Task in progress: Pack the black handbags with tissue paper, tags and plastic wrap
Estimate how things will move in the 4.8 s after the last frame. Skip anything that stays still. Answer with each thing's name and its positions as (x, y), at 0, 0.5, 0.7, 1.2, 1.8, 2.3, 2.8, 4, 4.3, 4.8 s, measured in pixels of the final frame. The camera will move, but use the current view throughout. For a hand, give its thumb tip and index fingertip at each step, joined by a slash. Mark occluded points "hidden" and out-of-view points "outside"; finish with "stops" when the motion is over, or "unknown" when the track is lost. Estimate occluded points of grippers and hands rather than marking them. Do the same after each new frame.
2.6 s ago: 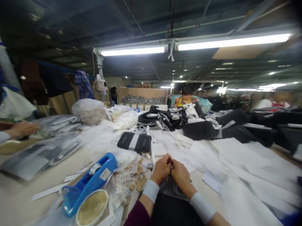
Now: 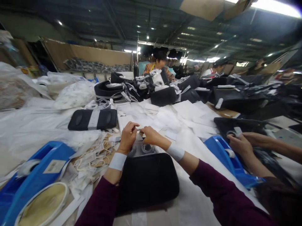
long translucent paper strip: hidden hidden hidden (140, 127) (141, 130) (138, 167) (139, 173) (140, 182) stops
left hand: (136, 130)/(140, 127) (134, 133)/(136, 134) (137, 137)/(138, 136) (139, 138)/(139, 138) (136, 137)/(137, 137) (134, 136)/(138, 137) (135, 164)/(144, 161) (144, 173)/(147, 161) stops
right hand: (143, 140)/(140, 135) (140, 128)/(141, 127) (140, 130)/(140, 131) (142, 119)/(141, 121) (142, 121)/(139, 124) (139, 183)/(138, 188) (141, 186)/(140, 190) (167, 160)/(163, 155) (164, 150)/(163, 149) (158, 152)/(157, 142)

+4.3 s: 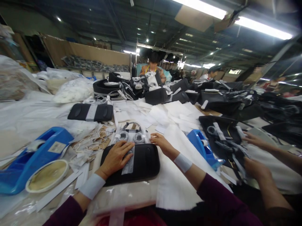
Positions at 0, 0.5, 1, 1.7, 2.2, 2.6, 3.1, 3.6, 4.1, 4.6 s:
long translucent paper strip: (129, 161) (128, 161) (129, 161) (129, 161) (128, 165) (128, 163) (126, 172) (125, 192) (125, 169) (127, 163)
left hand: (131, 154)/(135, 145) (131, 154)/(134, 144) (131, 153)/(134, 143) (132, 154)/(134, 145) (130, 162)/(134, 150) (127, 166)/(135, 157) unknown
right hand: (150, 137)/(149, 137) (144, 138)/(145, 132) (145, 139)/(142, 131) (138, 145)/(133, 139) (135, 156)/(130, 147) (122, 218)/(112, 209) outside outside (128, 154)/(127, 159) (132, 146)/(131, 149)

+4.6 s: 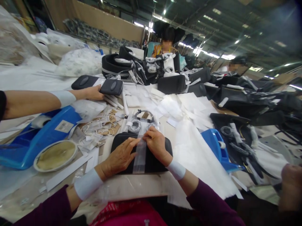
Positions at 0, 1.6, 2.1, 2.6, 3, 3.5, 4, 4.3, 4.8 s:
left hand: (135, 152)/(141, 141) (138, 155)/(149, 148) (140, 155)/(150, 149) (139, 160)/(147, 150) stops
right hand: (145, 136)/(144, 140) (239, 157)/(236, 153) (247, 178)/(245, 181) (230, 161)/(240, 171) (145, 137)/(146, 141) (141, 133)/(141, 132) (143, 123)/(143, 120) (147, 129)/(144, 129) (149, 133)/(146, 131)

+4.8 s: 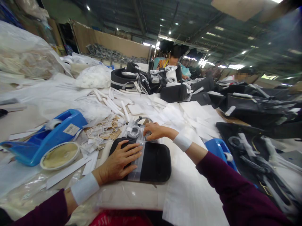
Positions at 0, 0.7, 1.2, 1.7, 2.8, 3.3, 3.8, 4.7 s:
right hand: (148, 139)/(145, 137) (145, 134)/(144, 138) (143, 135)/(141, 137) (144, 136)/(143, 135) (254, 165)/(249, 161) (267, 177)/(262, 172) unknown

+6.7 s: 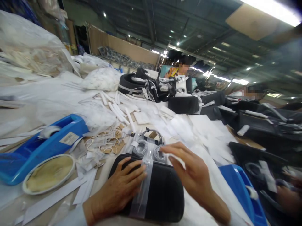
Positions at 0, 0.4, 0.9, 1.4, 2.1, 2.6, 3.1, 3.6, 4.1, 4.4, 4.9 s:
black handbag with wrapped handles: (146, 187) (146, 187) (145, 186) (147, 199) (153, 189) (166, 187) (166, 187) (166, 185) (162, 190) (164, 182) (164, 181)
long translucent paper strip: (143, 187) (143, 187) (145, 184) (149, 194) (149, 198) (161, 191) (161, 190) hidden hidden hidden hidden
left hand: (136, 186)/(148, 177) (126, 167)/(123, 149) (133, 162)/(133, 156) (135, 166)/(134, 151) (180, 167)/(172, 170) (179, 165)/(174, 170) (180, 167)/(175, 170) (179, 166)/(175, 170) (175, 166)/(172, 169) (174, 163)/(171, 168) (179, 165)/(173, 170)
right hand: (176, 151)/(167, 144) (176, 164)/(176, 160) (172, 175)/(170, 175) (179, 187)/(174, 173) (177, 192)/(177, 185) (196, 197)/(181, 175) (185, 203)/(180, 180) (186, 193)/(180, 168) (180, 185)/(178, 160) (174, 184)/(177, 159) (212, 143)/(209, 138)

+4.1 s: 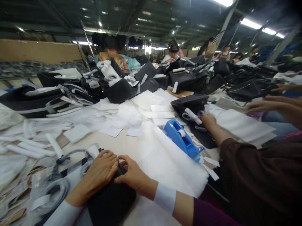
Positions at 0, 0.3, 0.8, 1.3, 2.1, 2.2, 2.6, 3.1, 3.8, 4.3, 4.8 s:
black handbag with wrapped handles: (105, 201) (107, 191) (106, 190) (99, 199) (106, 188) (107, 187) (107, 190) (97, 199) outside (90, 219) (95, 213)
long translucent paper strip: hidden hidden hidden (79, 219) hidden hidden hidden (80, 217) outside outside outside
white foam sheet: hidden hidden (147, 116) (125, 117) (126, 148) (126, 152) (132, 175) (136, 177) (131, 182) hidden hidden
left hand: (117, 164)/(118, 168) (115, 163)/(116, 168) (116, 163)/(113, 171) (114, 162)/(111, 171) (109, 161)/(112, 166) (109, 162)/(112, 166) (110, 161)/(112, 168) (115, 162)/(118, 160) (118, 175)/(118, 172) unknown
right hand: (113, 185)/(115, 158) (110, 188)/(112, 159) (151, 116)/(149, 113) (130, 121)/(126, 124) unknown

